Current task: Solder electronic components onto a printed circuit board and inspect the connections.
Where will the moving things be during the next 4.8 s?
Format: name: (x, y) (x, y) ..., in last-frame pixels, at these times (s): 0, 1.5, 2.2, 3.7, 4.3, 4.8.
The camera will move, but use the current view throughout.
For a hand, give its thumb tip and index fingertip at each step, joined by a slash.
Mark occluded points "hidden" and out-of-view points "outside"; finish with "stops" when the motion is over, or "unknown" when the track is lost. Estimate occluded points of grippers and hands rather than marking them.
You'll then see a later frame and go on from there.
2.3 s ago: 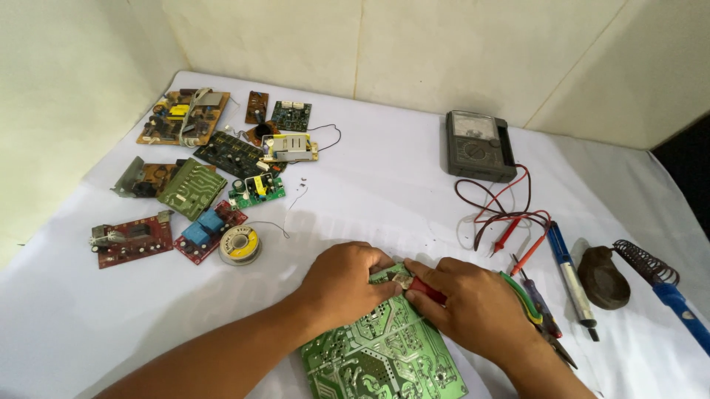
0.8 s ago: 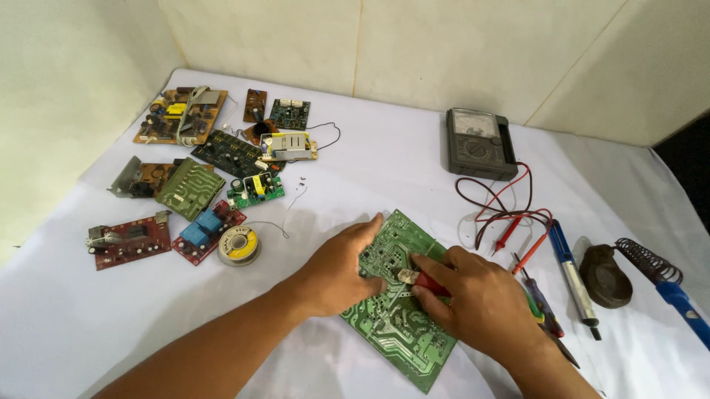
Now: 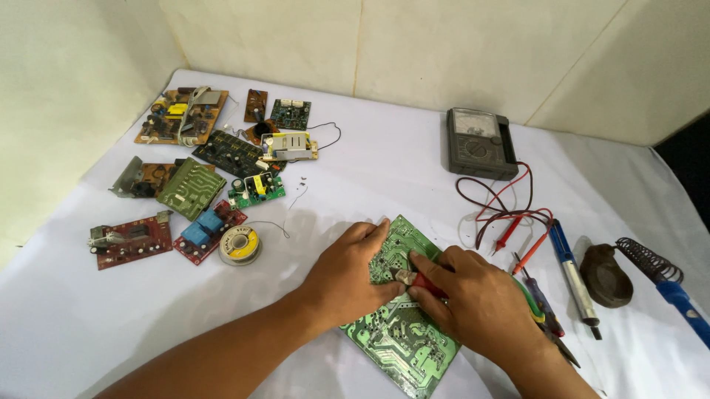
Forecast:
large green and brown circuit board: (404, 306) (406, 308) (401, 341) (399, 339) (397, 258) (403, 267)
red utility knife: (430, 287) (437, 282) (432, 287) (436, 282) (452, 271) (450, 273)
left hand: (402, 287)/(384, 218) (385, 299)/(361, 254) (405, 291)/(397, 257) (403, 285)/(394, 257) (344, 221)/(357, 216) (344, 227)/(365, 216)
right hand: (415, 292)/(415, 256) (418, 285)/(421, 251) (417, 291)/(416, 258) (419, 287)/(419, 249) (435, 274)/(434, 243) (434, 276)/(435, 245)

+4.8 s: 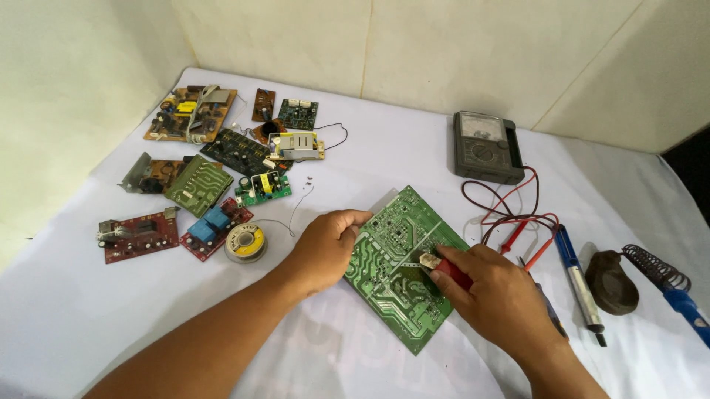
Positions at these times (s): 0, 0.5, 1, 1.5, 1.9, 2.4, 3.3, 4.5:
large green and brown circuit board: (408, 267) (410, 270) (414, 269) (426, 223) (399, 260) (402, 271) (406, 274) (416, 244)
red utility knife: (455, 274) (462, 264) (474, 282) (533, 255) (491, 256) (477, 271) (490, 262) (502, 259)
left hand: (350, 226)/(371, 216) (384, 259)/(368, 210) (351, 281)/(379, 247) (359, 213)/(364, 184) (353, 203)/(358, 198) (363, 234)/(353, 201) (367, 239)/(372, 214) (349, 244)/(359, 182)
right hand: (439, 276)/(440, 246) (447, 262)/(450, 248) (475, 302)/(448, 267) (499, 247)/(496, 250) (464, 260)/(453, 264) (466, 278)/(464, 268) (477, 266)/(467, 249) (466, 268)/(474, 231)

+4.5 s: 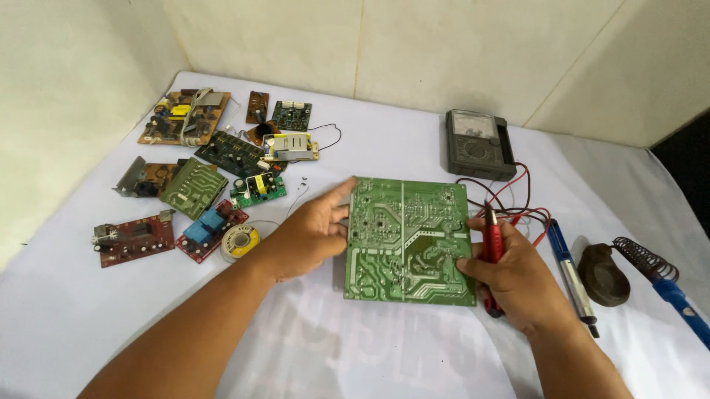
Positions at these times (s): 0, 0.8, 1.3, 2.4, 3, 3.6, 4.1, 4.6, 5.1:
large green and brown circuit board: (409, 239) (396, 259) stops
red utility knife: (494, 253) (431, 289) (417, 294) (417, 295) (417, 292) (427, 293) stops
left hand: (342, 240)/(352, 179) (381, 275)/(351, 188) (392, 297)/(375, 217) (396, 294)/(370, 219) (398, 294)/(369, 220) (396, 296)/(387, 229) (399, 292)/(386, 229) stops
right hand: (459, 262)/(466, 226) (417, 299)/(414, 263) (404, 298)/(401, 266) (404, 295)/(402, 265) (405, 294)/(403, 263) (412, 294)/(409, 265) stops

